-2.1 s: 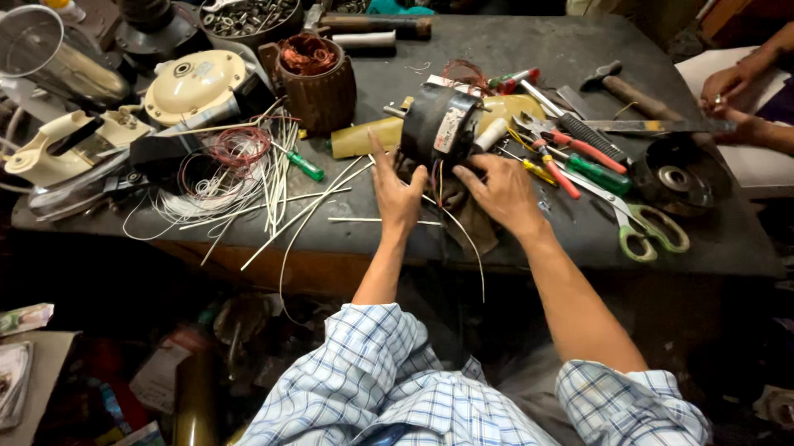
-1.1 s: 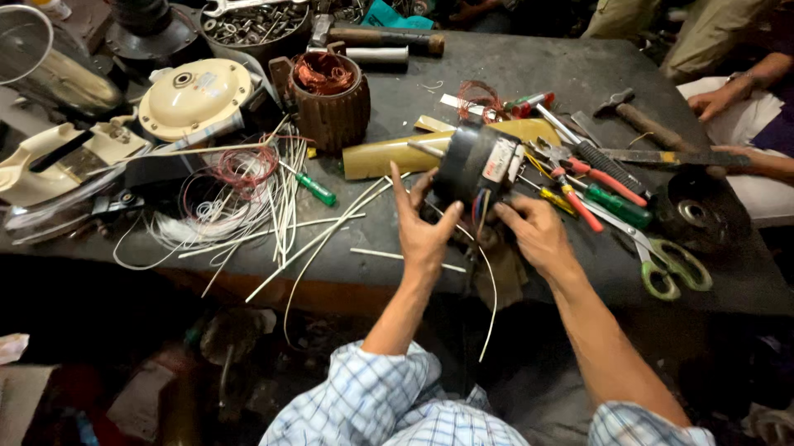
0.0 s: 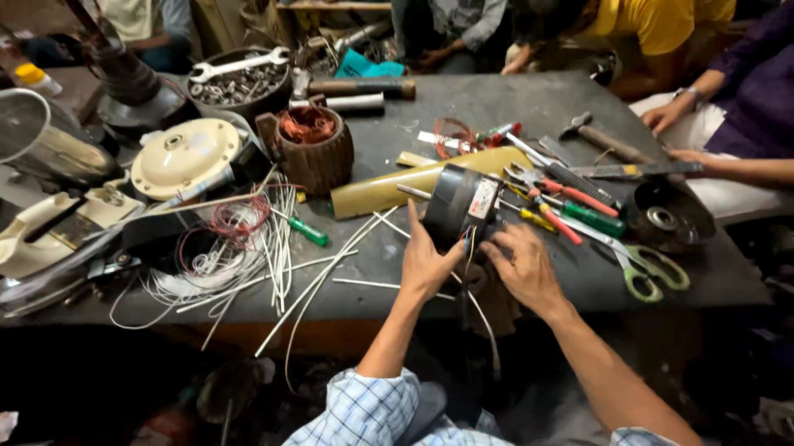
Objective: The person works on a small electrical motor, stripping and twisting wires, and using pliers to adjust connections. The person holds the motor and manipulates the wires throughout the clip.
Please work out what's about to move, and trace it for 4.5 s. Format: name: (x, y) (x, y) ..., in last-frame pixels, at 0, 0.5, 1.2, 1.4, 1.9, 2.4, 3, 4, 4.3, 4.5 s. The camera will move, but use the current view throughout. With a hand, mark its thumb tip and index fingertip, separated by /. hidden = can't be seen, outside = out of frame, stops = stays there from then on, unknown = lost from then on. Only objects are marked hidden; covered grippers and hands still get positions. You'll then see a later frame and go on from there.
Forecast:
black electric motor: (462, 207) (458, 202) (460, 205) (457, 220) (462, 221) (463, 224) (462, 197) (473, 197) stops
red-handled pliers: (551, 197) (551, 197) (521, 134) (442, 185) (424, 207) (431, 208) (559, 187) stops
left hand: (466, 240)/(404, 196) (480, 255)/(407, 216) (470, 258)/(382, 224) (477, 258)/(382, 229) (480, 265)/(425, 230) (483, 265)/(429, 230) (503, 233)/(428, 194) (490, 231)/(421, 188) stops
right hand: (484, 248)/(491, 240) (543, 226)/(563, 182) (539, 156)/(538, 117) (458, 194)/(428, 171) (434, 188)/(438, 174) (451, 196)/(438, 192) (571, 211)/(574, 180) (513, 220)/(499, 207) (503, 217)/(498, 208) (503, 217)/(502, 203)

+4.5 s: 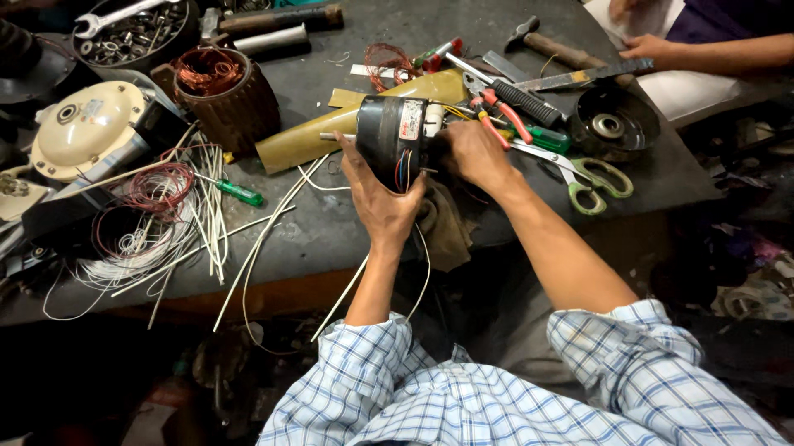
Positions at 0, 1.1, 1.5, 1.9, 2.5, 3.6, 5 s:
left hand: (424, 174)/(331, 133) (425, 174)/(335, 133) (426, 174)/(339, 131) (422, 181)/(351, 133) (422, 181)/(348, 132) (421, 175)/(349, 129) (418, 172)/(341, 124)
right hand: (447, 155)/(444, 139) (442, 180)/(445, 171) (435, 179)/(442, 168) (436, 177)/(439, 164) (440, 179)/(445, 166) (439, 171)/(444, 162) (437, 158)/(436, 162)

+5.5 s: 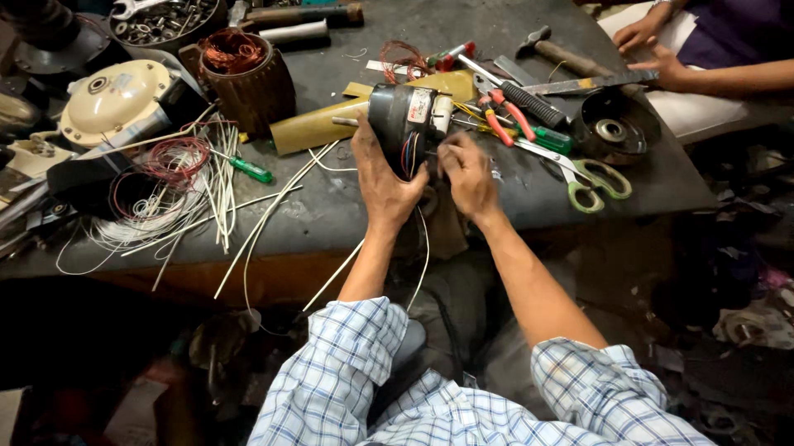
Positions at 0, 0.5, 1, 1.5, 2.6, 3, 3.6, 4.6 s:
right hand: (440, 147)/(440, 160) (442, 138)/(446, 157) (442, 162)/(449, 152) (437, 173)/(448, 145) (442, 157)/(444, 140) (440, 165)/(444, 154) stops

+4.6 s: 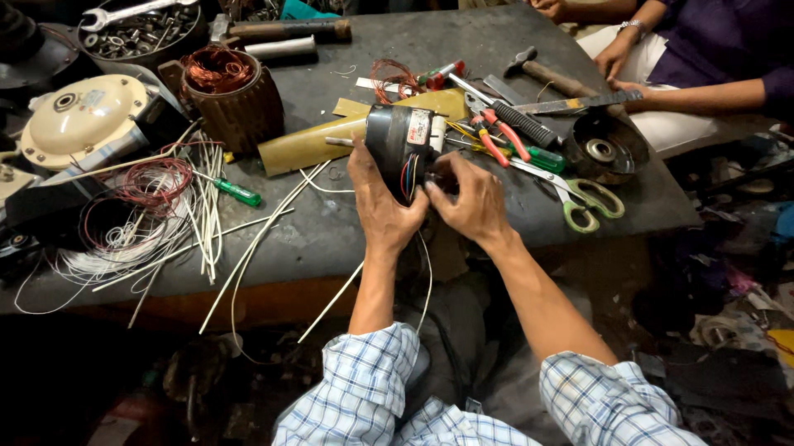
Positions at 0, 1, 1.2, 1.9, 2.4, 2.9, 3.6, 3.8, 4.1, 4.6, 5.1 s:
right hand: (430, 184)/(440, 171) (433, 181)/(442, 173) (433, 170)/(436, 178) (430, 169)/(438, 180) (432, 177)/(439, 169) (429, 168)/(436, 178) (432, 179)/(437, 174) (427, 173)/(434, 180) (426, 169)/(437, 177) (427, 183)/(429, 193) (485, 150)/(500, 132)

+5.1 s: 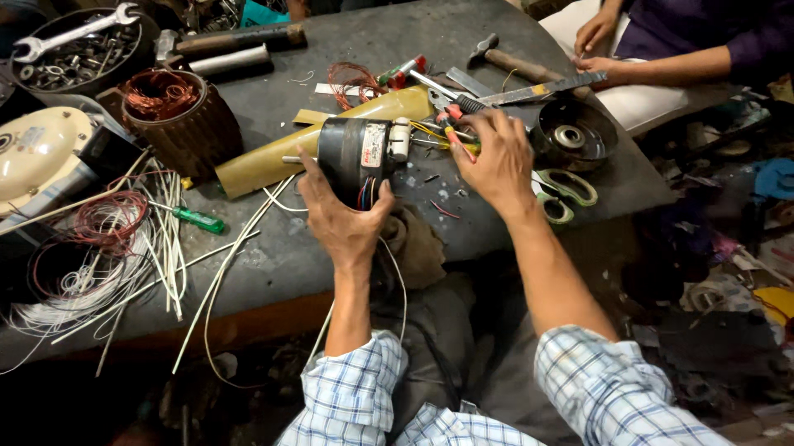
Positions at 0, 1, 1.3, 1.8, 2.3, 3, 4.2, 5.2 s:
black electric motor: (355, 159) (321, 161) (318, 163) (319, 165) (321, 164) (320, 165) (316, 164) (346, 168)
left hand: (386, 184)/(294, 148) (312, 191)/(246, 166) (309, 188)/(246, 165) (312, 189)/(248, 165) (314, 188)/(253, 166) (313, 189)/(248, 165) (312, 185)/(244, 162) (356, 140)/(334, 95)
right hand: (449, 148)/(463, 127) (444, 133)/(427, 122) (417, 126)/(416, 119) (414, 132)/(411, 122) (409, 137)/(406, 122) (409, 118)/(407, 107) (359, 134)/(358, 116) (384, 145)/(382, 128)

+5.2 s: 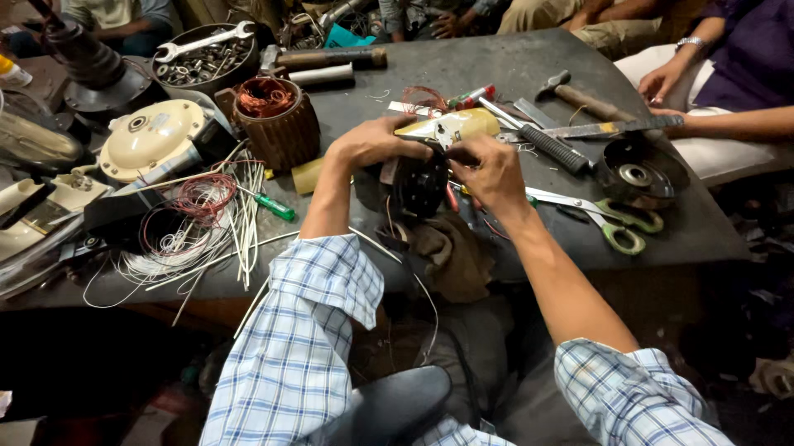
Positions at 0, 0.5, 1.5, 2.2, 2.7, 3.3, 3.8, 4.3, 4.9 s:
left hand: (426, 156)/(410, 117) (442, 157)/(414, 113) (441, 157)/(416, 116) (441, 158)/(415, 117) (439, 159)/(412, 118) (443, 158)/(419, 117) (443, 158)/(412, 120) stops
right hand: (450, 164)/(451, 149) (461, 172)/(468, 161) (471, 176)/(473, 163) (468, 164)/(480, 169) (470, 172)/(482, 161) (468, 169)/(478, 163) (470, 166)/(482, 168) (469, 159)/(476, 171) (471, 164)/(483, 166)

